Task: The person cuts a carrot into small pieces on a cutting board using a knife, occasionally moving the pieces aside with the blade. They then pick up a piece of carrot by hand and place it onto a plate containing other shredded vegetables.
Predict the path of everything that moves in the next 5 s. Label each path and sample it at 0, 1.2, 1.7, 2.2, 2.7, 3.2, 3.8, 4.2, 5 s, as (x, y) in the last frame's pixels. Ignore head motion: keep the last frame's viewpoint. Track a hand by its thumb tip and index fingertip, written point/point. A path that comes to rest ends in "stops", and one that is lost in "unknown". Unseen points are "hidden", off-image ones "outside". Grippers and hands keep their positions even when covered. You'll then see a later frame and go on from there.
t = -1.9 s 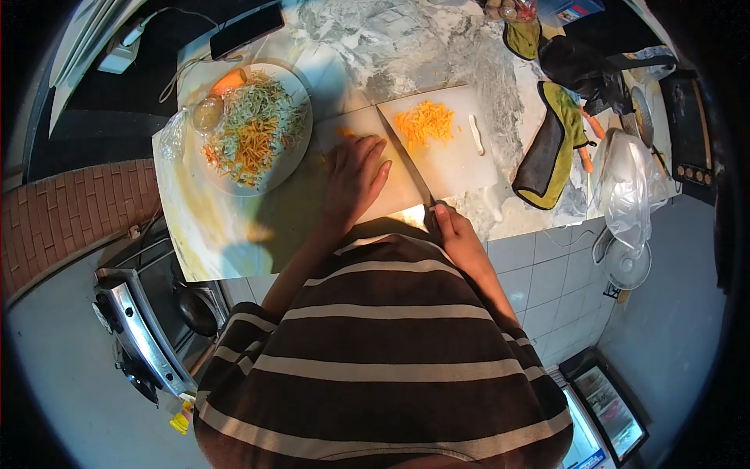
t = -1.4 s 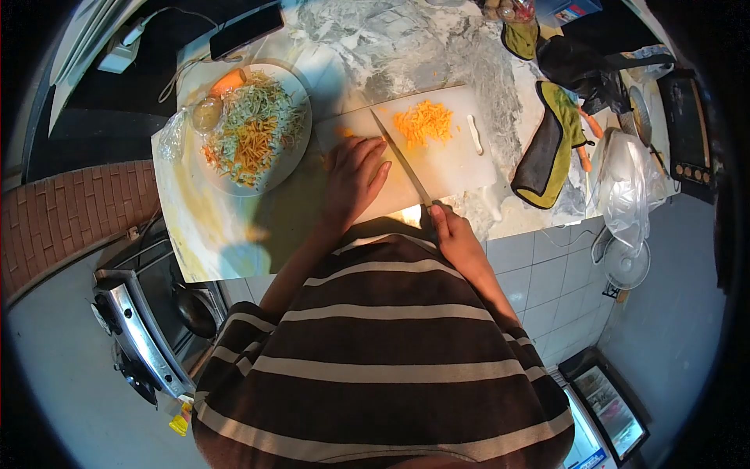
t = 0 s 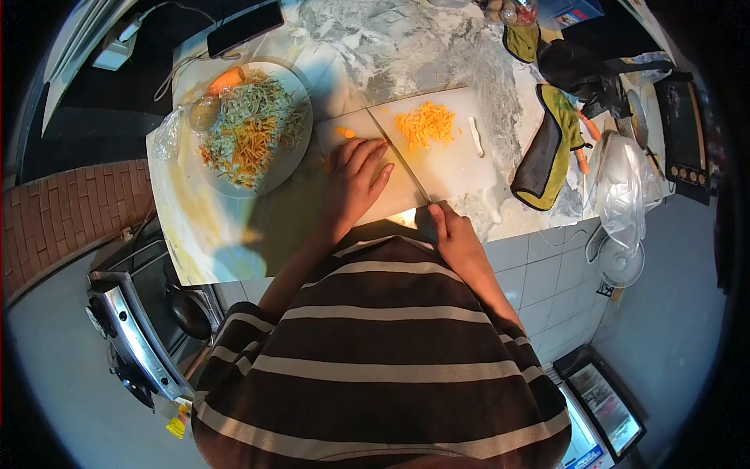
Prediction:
kitchen knife with black handle: (405, 168) (405, 165) (406, 167) (422, 173) (419, 173) (426, 166) (428, 169) (426, 171) (421, 169)
left hand: (388, 164)/(386, 144) (386, 164)/(385, 142) (380, 158)/(378, 141) (367, 142)/(362, 144) (382, 127)/(388, 127) (381, 132)/(386, 133) (385, 138)/(381, 134) (385, 145)/(380, 135) (392, 168)/(390, 141)
right hand: (434, 202)/(436, 215) (432, 199)/(437, 208) (430, 202)/(433, 217) (450, 197)/(448, 229) (449, 198)/(446, 231) (455, 194)/(450, 229) (455, 198)/(450, 230) (451, 205)/(450, 220) (446, 202)/(445, 211)

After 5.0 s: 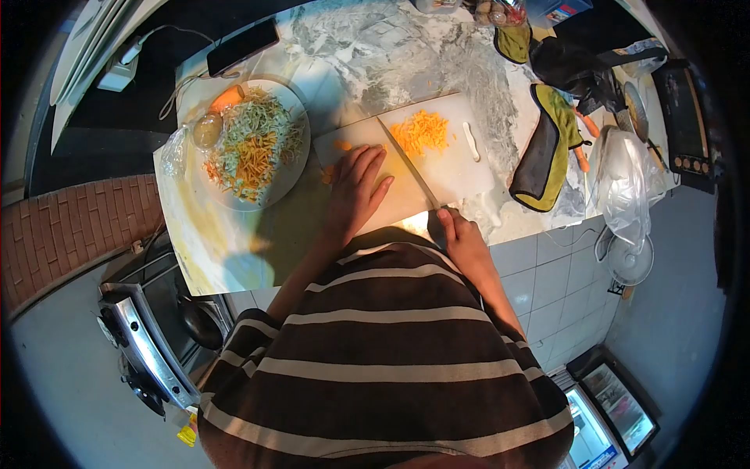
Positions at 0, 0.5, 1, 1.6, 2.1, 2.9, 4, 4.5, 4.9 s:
kitchen knife with black handle: (417, 177) (413, 178) (411, 180) (410, 178) (410, 179) (408, 176) (427, 172) (448, 166) (439, 170)
right hand: (442, 208)/(443, 217) (439, 210)/(441, 220) (437, 211)/(440, 222) (437, 210)/(441, 221) (435, 210)/(438, 223) (432, 210)/(439, 218) (457, 202)/(453, 233) (472, 194)/(467, 228) (463, 197)/(461, 229)

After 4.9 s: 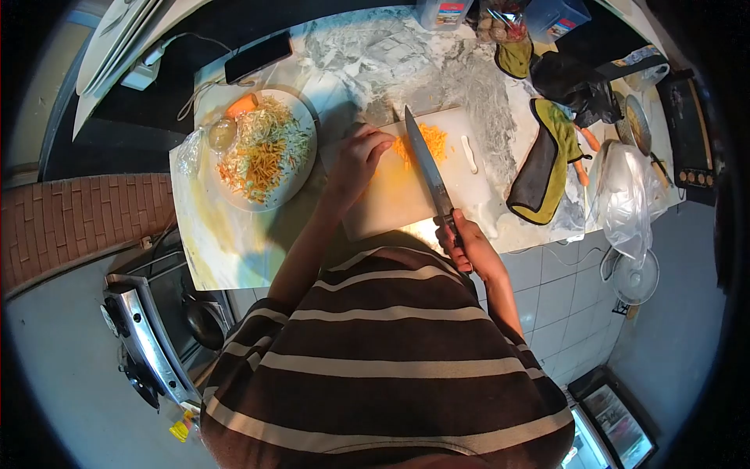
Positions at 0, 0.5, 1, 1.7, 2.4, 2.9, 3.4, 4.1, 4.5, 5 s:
kitchen knife with black handle: (435, 179) (414, 190) (414, 192) (415, 189) (415, 191) (415, 193) (414, 191) (412, 192) (414, 192) (418, 190)
left hand: (388, 142)/(388, 138) (365, 174)/(366, 161) (389, 195)/(386, 164) stops
right hand: (457, 206)/(455, 237) (441, 216)/(439, 224) (438, 221)/(437, 225) (436, 222)/(442, 231) (434, 223)/(442, 227) (434, 224)/(442, 230) (434, 223)/(441, 230) (431, 224)/(442, 232) (438, 215)/(442, 229) (449, 216)/(450, 245)

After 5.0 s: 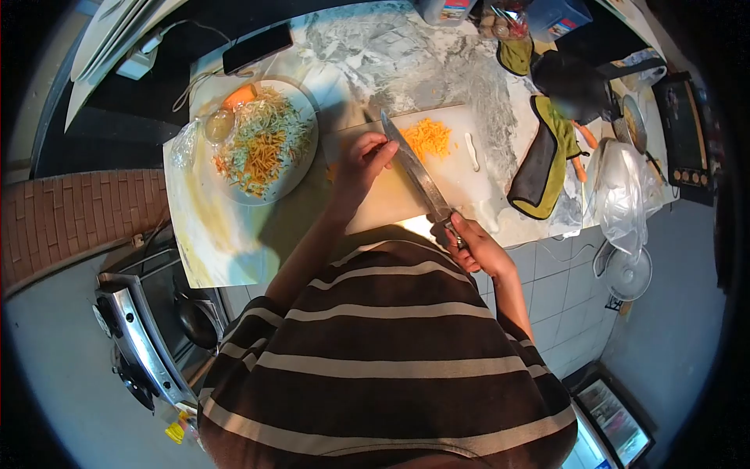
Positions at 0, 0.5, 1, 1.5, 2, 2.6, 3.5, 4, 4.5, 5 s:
kitchen knife with black handle: (423, 183) (455, 171) (459, 176) (423, 186) (419, 189) (420, 190) (418, 184) stops
left hand: (395, 145)/(392, 143) (403, 141)/(405, 139) (414, 143)/(411, 128) (368, 169)/(368, 157) (379, 173)/(378, 153) (395, 186)/(392, 159) (396, 185)/(392, 157) unknown
right hand: (455, 209)/(455, 238) (475, 205)/(469, 235) (478, 210)/(472, 238) (447, 216)/(445, 219) (443, 219)/(443, 226) (441, 218)/(442, 223) (439, 216)/(443, 226) (439, 218)/(444, 223) stops

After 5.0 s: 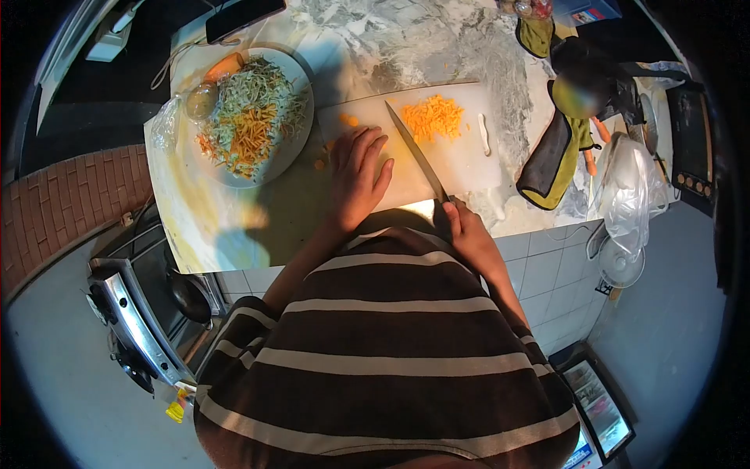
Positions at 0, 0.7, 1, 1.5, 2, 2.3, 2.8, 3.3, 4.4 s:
kitchen knife with black handle: (425, 166) (447, 167) (450, 170) (469, 166) (438, 173) (429, 174) (427, 178) (423, 177) (431, 171)
left hand: (385, 160)/(386, 136) (414, 123)/(414, 113) (424, 122)/(425, 117) (422, 114)/(424, 105) (378, 134)/(386, 119) (377, 154)/(383, 138) (384, 136)/(389, 126) (385, 152)/(387, 133) (386, 150)/(388, 125)
right hand: (446, 202)/(450, 204) (474, 208)/(469, 236) (478, 211)/(470, 239) (489, 205)/(479, 235) (464, 210)/(454, 216) (453, 210)/(446, 213) (452, 213)/(448, 216) (448, 212)/(446, 215) (452, 205)/(453, 209)

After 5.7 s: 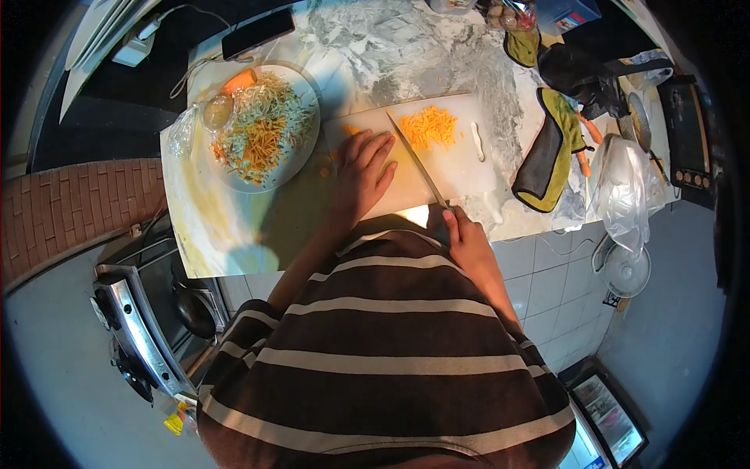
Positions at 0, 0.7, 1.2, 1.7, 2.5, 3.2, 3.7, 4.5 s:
kitchen knife with black handle: (425, 175) (422, 173) (424, 174) (425, 174) (424, 176) (426, 176) (421, 180) (510, 154)
right hand: (446, 209)/(449, 215) (443, 209)/(448, 212) (444, 210)/(448, 214) (444, 210)/(448, 216) (445, 209)/(448, 218) (450, 207)/(449, 215) (448, 210)/(450, 217) (516, 198)/(506, 209)

